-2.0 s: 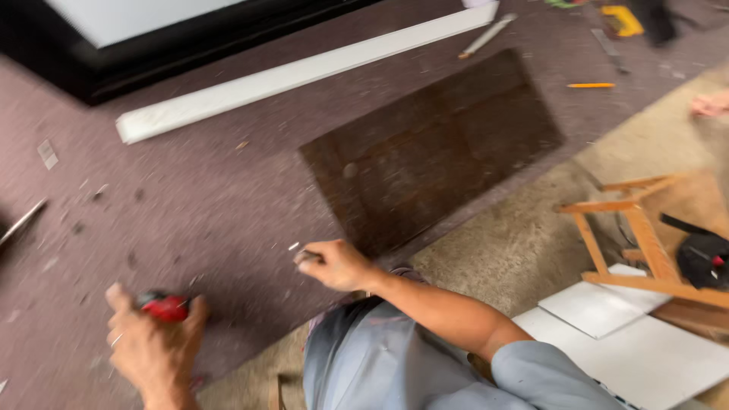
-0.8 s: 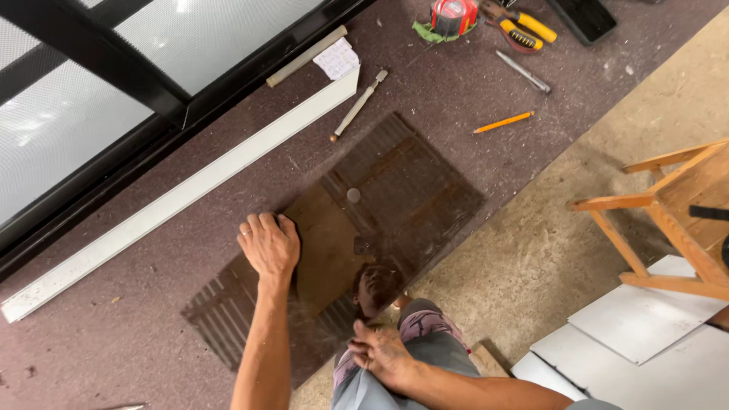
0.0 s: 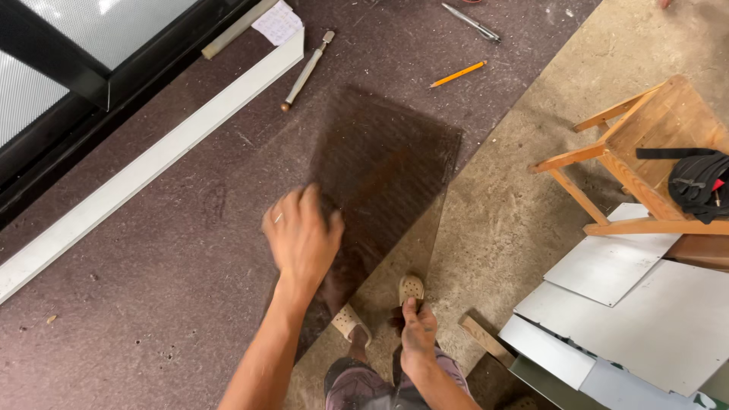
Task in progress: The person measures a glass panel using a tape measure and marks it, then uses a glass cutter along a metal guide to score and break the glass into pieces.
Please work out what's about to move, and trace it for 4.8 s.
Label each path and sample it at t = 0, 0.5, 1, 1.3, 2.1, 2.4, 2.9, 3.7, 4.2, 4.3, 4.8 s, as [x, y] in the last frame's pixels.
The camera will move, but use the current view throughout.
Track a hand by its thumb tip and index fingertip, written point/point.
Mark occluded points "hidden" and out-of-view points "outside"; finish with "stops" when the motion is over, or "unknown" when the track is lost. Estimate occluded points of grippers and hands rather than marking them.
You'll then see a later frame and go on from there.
brown tinted glass panel: [359, 228] [355, 206] [345, 189] [291, 252] [292, 287] stops
long white metal guide: [148, 165] [148, 165] [148, 165] [148, 165] [148, 165] [148, 212] [219, 175] [387, 180] [382, 179] [386, 187] [379, 175]
silver glass cutter with brass knob: [308, 71] [308, 71] [308, 71] [308, 71] [308, 71] [308, 71] [308, 71] [308, 71] [411, 75] [390, 83] [381, 93]
left hand: [334, 215]/[311, 186] [438, 80]/[398, 66] [179, 305]/[227, 314] [186, 388]/[225, 395] outside [309, 275]/[269, 258] [309, 270]/[270, 252] [419, 174]/[339, 154] [402, 168]/[332, 153] [403, 176]/[338, 157] [412, 166]/[344, 148]
right hand: [408, 297]/[400, 296] [405, 251]/[407, 248] [341, 111]/[341, 84] [259, 201]/[255, 178] [272, 153]/[270, 141] [242, 138]/[207, 118] [331, 142]/[294, 112] [378, 68]/[359, 54] [392, 95]/[417, 78] [361, 101]/[393, 85] [367, 123]/[381, 96]

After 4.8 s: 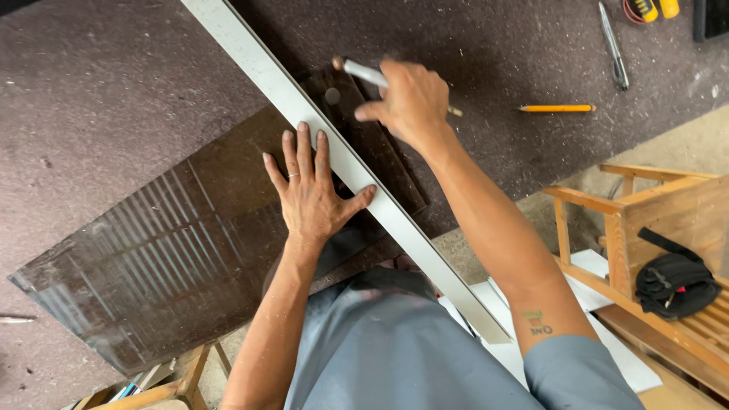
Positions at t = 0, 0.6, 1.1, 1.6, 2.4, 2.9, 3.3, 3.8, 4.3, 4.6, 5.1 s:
long white metal guide: [347, 165] [365, 165] [362, 146] [358, 137] [343, 131] [342, 132] [338, 133] [336, 136] stops
silver glass cutter with brass knob: [390, 83] [487, 251] [465, 283] [468, 281] [462, 284] [459, 287] [448, 274] [444, 275] [443, 277] [442, 280] [442, 283]
left hand: [375, 190]/[317, 134] [379, 186]/[320, 126] [387, 197]/[321, 125] [393, 198]/[326, 125] [392, 194]/[321, 123] [391, 192]/[324, 117] [383, 191]/[324, 117] [381, 192]/[324, 116] [384, 194]/[322, 122] [383, 195]/[321, 125] [380, 199]/[318, 128]
right hand: [356, 115]/[385, 92] [455, 261]/[475, 249] [441, 289]/[454, 255] [444, 287]/[459, 254] [441, 289]/[452, 258] [435, 285]/[448, 254] [426, 285]/[441, 251] [420, 284]/[436, 253] [421, 283]/[434, 254] [421, 286]/[433, 257] [419, 292]/[432, 260]

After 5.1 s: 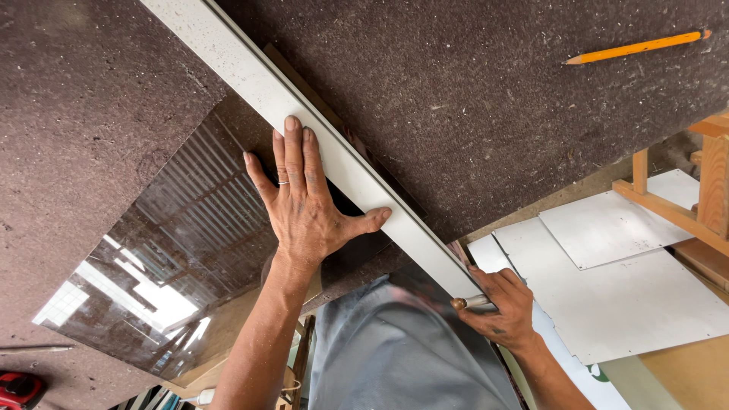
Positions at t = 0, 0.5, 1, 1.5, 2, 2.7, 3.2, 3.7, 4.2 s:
long white metal guide: [328, 148] [327, 131] [326, 128] [329, 129] [330, 147] [348, 147] [387, 165] [376, 122] [377, 97]
silver glass cutter with brass knob: [478, 301] [486, 306] [492, 303] [488, 304] [468, 298] [478, 288] [555, 212] [522, 109] [360, 53]
left hand: [392, 218]/[306, 136] [396, 219]/[314, 132] [396, 215]/[313, 130] [399, 214]/[320, 131] [397, 221]/[315, 134] [402, 218]/[326, 131] [411, 217]/[343, 119] [413, 209]/[349, 108] [416, 192]/[363, 100]
right hand: [453, 301]/[471, 267] [464, 302]/[481, 270] [467, 298]/[487, 265] [465, 299]/[482, 268] [451, 298]/[467, 267] [449, 308]/[473, 266] [595, 225]/[526, 183] [512, 80]/[489, 73] [313, 34]/[311, 16]

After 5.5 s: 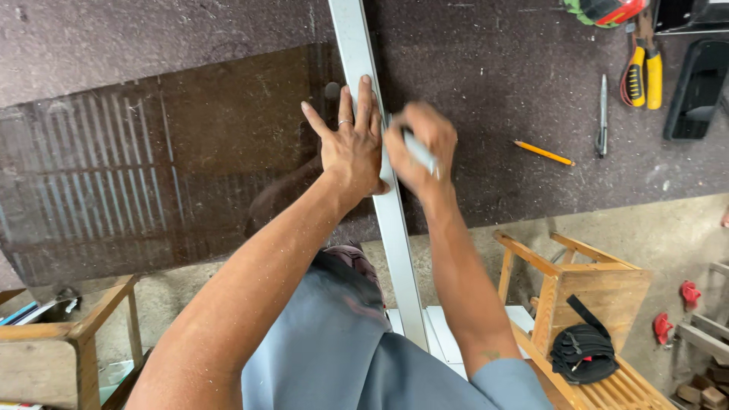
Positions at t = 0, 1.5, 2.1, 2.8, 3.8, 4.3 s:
brown tinted glass panel: [182, 165] [182, 165] [148, 181] [136, 200] [204, 191] [197, 205]
long white metal guide: [378, 154] [432, 56] [534, 218] stops
silver glass cutter with brass knob: [417, 150] [519, 184] [320, 22] [371, 181] [361, 296] [361, 299]
left hand: [386, 197]/[372, 100] [182, 264]/[193, 260] [163, 305]/[184, 296] [220, 274]/[223, 270] stops
right hand: [399, 129]/[398, 129] [507, 178]/[525, 159] [303, 64]/[310, 11] [376, 209]/[384, 186] [357, 316]/[352, 293] [360, 317]/[355, 293]

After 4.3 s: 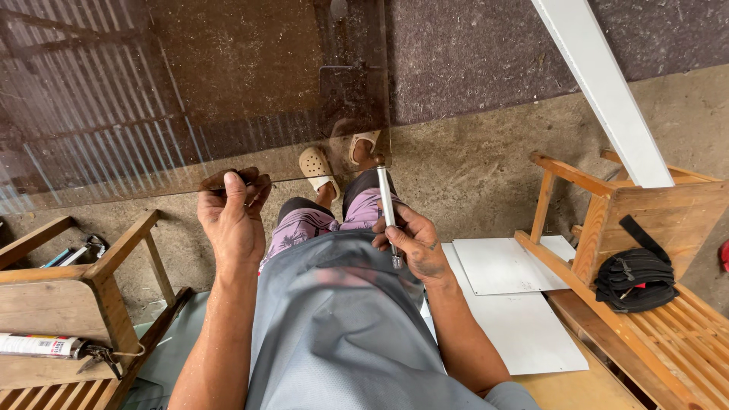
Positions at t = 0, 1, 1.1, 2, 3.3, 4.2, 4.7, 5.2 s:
brown tinted glass panel: [194, 85] [203, 88] [204, 87] [208, 81] [212, 76] [199, 78] stops
silver glass cutter with brass knob: [388, 212] [395, 209] [397, 209] [400, 208] stops
left hand: [231, 176]/[233, 176] [232, 179]/[235, 177] [233, 178]/[236, 178] [236, 175]/[239, 175] [242, 176]/[242, 173] [246, 173]/[248, 174] stops
right hand: [388, 230]/[381, 206] [391, 230]/[385, 205] [391, 229]/[386, 203] [393, 227]/[387, 202] [396, 224]/[391, 198] stops

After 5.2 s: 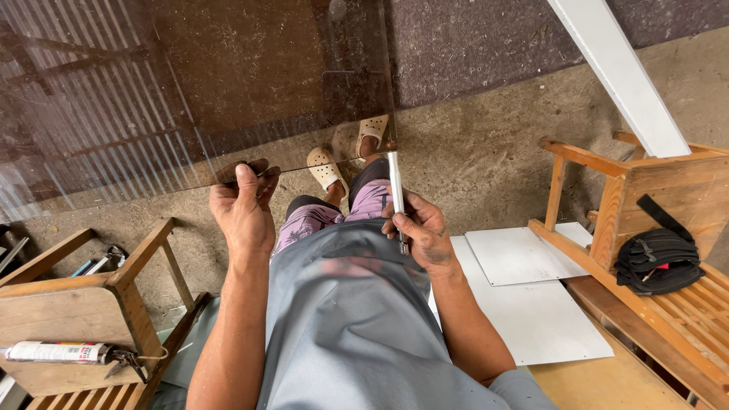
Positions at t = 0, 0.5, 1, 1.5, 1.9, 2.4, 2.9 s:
brown tinted glass panel: [196, 85] [199, 82] [191, 86] [160, 64] [176, 84] [162, 90] [126, 97]
long white metal guide: [608, 52] [608, 52] [608, 52] [608, 52] [608, 52] [608, 52] outside
silver glass cutter with brass knob: [398, 197] [401, 194] [401, 197] [436, 153] [416, 0] outside outside
left hand: [243, 168]/[245, 169] [246, 165]/[247, 166] [250, 161]/[251, 160] [248, 144]/[252, 144] [245, 147]/[250, 151] [242, 140]/[251, 160] [265, 114]/[200, 103]
right hand: [395, 214]/[391, 191] [398, 214]/[394, 191] [401, 212]/[397, 187] [428, 176]/[431, 154] [416, 33]/outside [406, 68]/[409, 35] [531, 53]/[554, 1]

